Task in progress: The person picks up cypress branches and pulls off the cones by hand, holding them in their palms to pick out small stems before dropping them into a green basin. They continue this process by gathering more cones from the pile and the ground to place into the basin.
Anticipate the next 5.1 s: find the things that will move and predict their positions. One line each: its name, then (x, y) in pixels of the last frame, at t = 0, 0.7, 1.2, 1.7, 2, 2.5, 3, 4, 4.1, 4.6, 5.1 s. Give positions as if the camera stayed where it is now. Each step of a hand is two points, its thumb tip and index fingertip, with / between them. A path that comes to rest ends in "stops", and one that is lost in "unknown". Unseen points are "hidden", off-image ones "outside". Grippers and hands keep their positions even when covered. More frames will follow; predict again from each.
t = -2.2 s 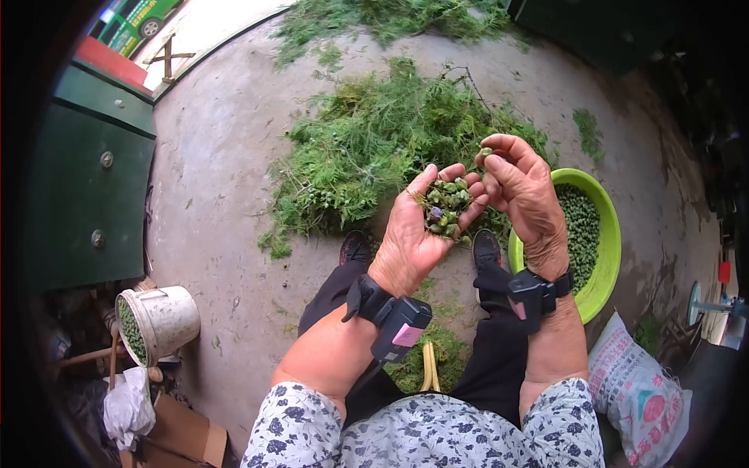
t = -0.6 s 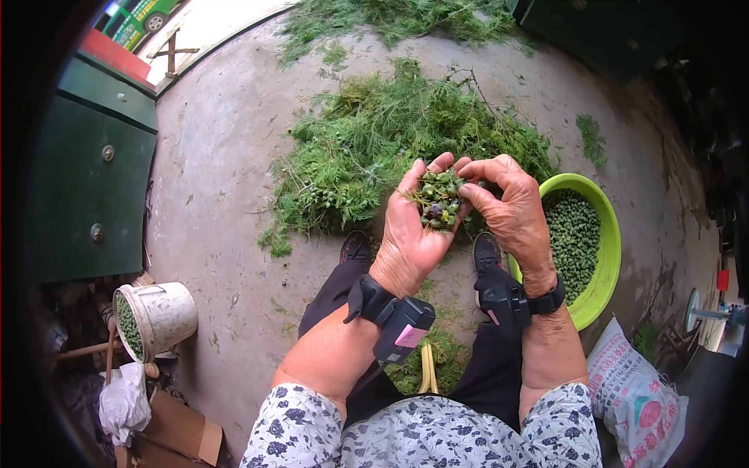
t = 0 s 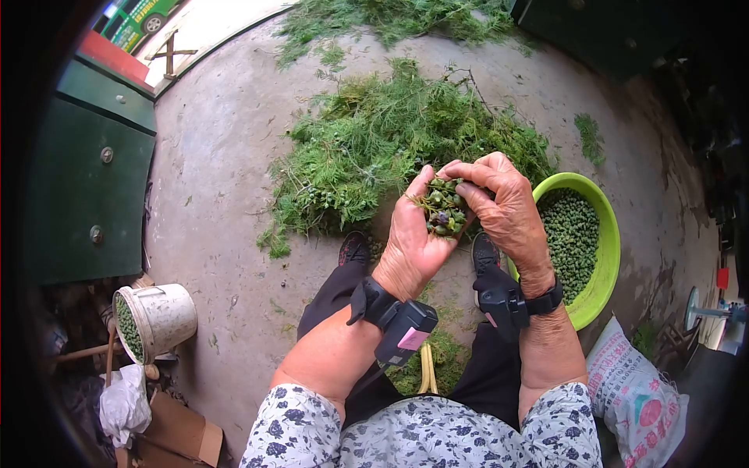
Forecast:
handful of green cypress cones with stems: (445, 207) (437, 194) (431, 193) (418, 186) (411, 182) (404, 178) (408, 178) (433, 185) (435, 186) (449, 193) (442, 188)
left hand: (426, 168)/(452, 167) (407, 162)/(440, 154) (404, 162)/(434, 153) (390, 157)/(422, 145) (379, 155)/(409, 141) (374, 152)/(403, 137) (380, 151)/(409, 137) (408, 153)/(435, 146) (412, 154)/(434, 146) (431, 156)/(447, 157) (413, 157)/(446, 152)
right hand: (464, 188)/(451, 173) (466, 181)/(461, 178) (480, 164)/(471, 163) (442, 203)/(439, 187) (435, 211)/(437, 189) (440, 207)/(442, 189) (441, 193)/(437, 188) (565, 178)/(568, 167) (596, 192)/(606, 180) (500, 202)/(497, 196) (488, 201)/(485, 185)

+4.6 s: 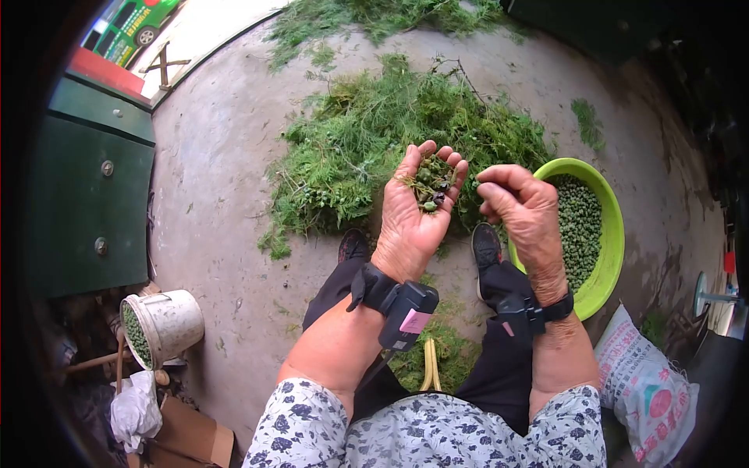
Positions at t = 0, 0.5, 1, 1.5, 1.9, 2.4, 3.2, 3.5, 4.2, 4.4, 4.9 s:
handful of green cypress cones with stems: (432, 183) (424, 178) (432, 179) (450, 189) (453, 188) (452, 195) (443, 197) (446, 188) (449, 185) (449, 186) (482, 205)
left hand: (411, 146)/(428, 147) (393, 149)/(426, 142) (403, 153)/(435, 144) (436, 159)/(457, 155) (427, 160)/(454, 151) (431, 162)/(462, 155) (433, 161)/(462, 150) (423, 157)/(456, 147) (418, 156)/(452, 145) (419, 155)/(455, 145) (454, 166)/(491, 166)
right hand: (483, 189)/(480, 183) (469, 188)/(466, 172) (474, 182)/(468, 181) (438, 203)/(439, 174) (487, 167)/(481, 158) (475, 177)/(475, 164) (457, 197)/(456, 180) (480, 181)/(473, 168) (500, 164)/(493, 151) (584, 172)/(582, 160) (529, 187)/(527, 168)

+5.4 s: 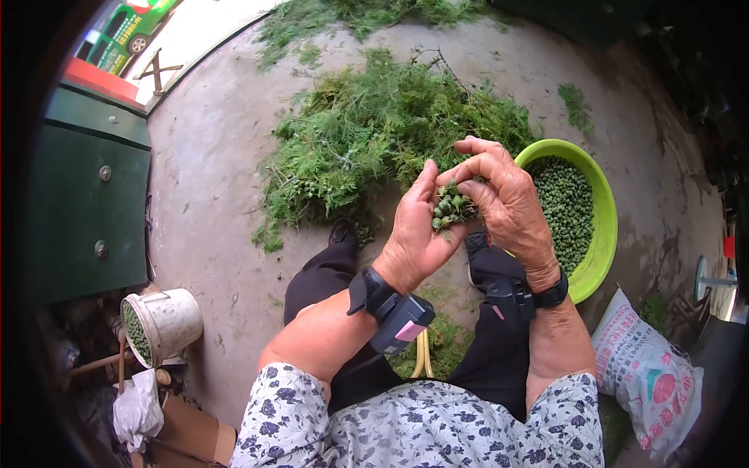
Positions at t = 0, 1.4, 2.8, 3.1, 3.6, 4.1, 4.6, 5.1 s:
handful of green cypress cones with stems: (452, 206) (390, 375) (413, 367) (413, 367) (413, 367) (416, 363) stops
left hand: (428, 161)/(466, 163) (365, 346)/(404, 347) (397, 339)/(430, 342) (400, 339)/(428, 344) (401, 339)/(437, 339) (400, 335)/(437, 338) (396, 333)/(433, 330) (397, 332)/(433, 329)
right hand: (464, 186)/(461, 178) (445, 374)/(445, 360) (432, 376)/(426, 366) (425, 368)/(423, 355) (428, 369)/(418, 363) (435, 364)/(422, 359) (450, 366)/(446, 356) (441, 358)/(439, 346)

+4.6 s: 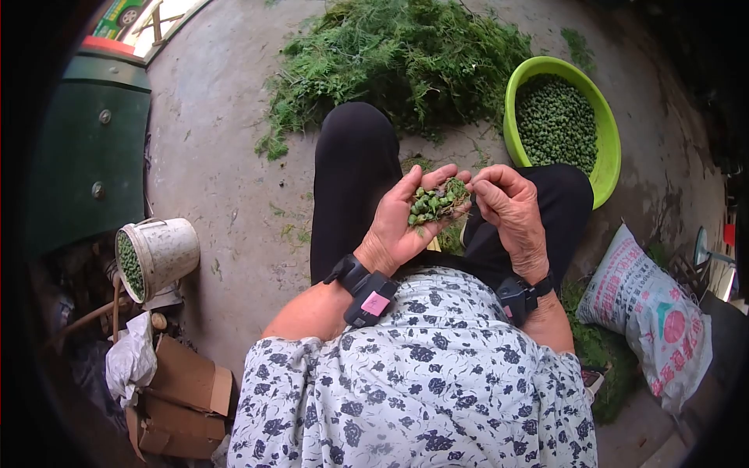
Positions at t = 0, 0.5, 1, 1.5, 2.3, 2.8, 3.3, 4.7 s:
handful of green cypress cones with stems: (437, 202) (432, 202) (434, 199) (427, 204) (426, 209) (425, 214) (441, 199) (430, 208)
right hand: (478, 187)/(473, 178) (464, 196)/(462, 179) (476, 194)/(470, 183) (442, 205)/(442, 187) (434, 207)/(426, 186) (437, 207)/(429, 196) (607, 127)/(611, 111) (447, 190)/(438, 182)

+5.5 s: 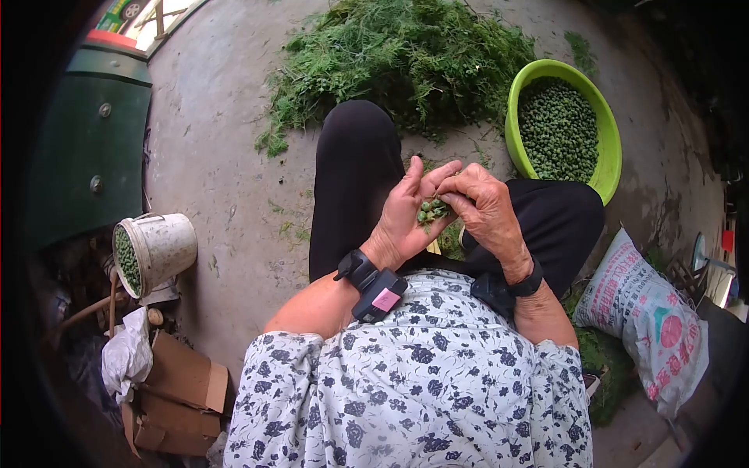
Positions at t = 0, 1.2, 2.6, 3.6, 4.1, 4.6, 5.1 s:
handful of green cypress cones with stems: (432, 211) (435, 203) (443, 194) (444, 188) (446, 188) (444, 193) (447, 187)
right hand: (450, 196)/(446, 188) (456, 191)/(453, 186) (466, 185)/(462, 178) (468, 198)/(470, 191) (492, 186)/(488, 176) (464, 183)/(462, 171) (583, 142)/(586, 130)

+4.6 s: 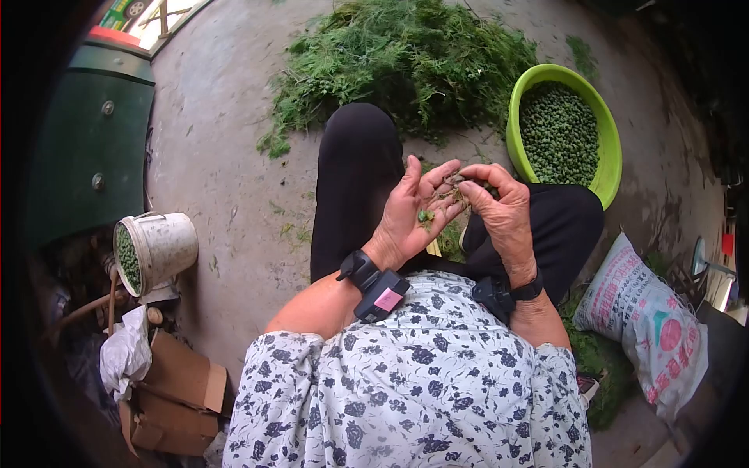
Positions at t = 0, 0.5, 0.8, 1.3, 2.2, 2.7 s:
handful of green cypress cones with stems: (445, 195) (449, 190) (439, 200) (428, 212) (427, 211) hidden
left hand: (410, 154)/(461, 164) (403, 153)/(460, 158) (398, 150)/(459, 159) (396, 150)/(459, 160) (396, 152)/(458, 162) (428, 161)/(473, 183)
right hand: (465, 186)/(463, 173) (583, 145)/(586, 133) (446, 210)/(442, 197) (441, 218)/(432, 204) (442, 209)/(440, 200) (610, 158)/(616, 149)

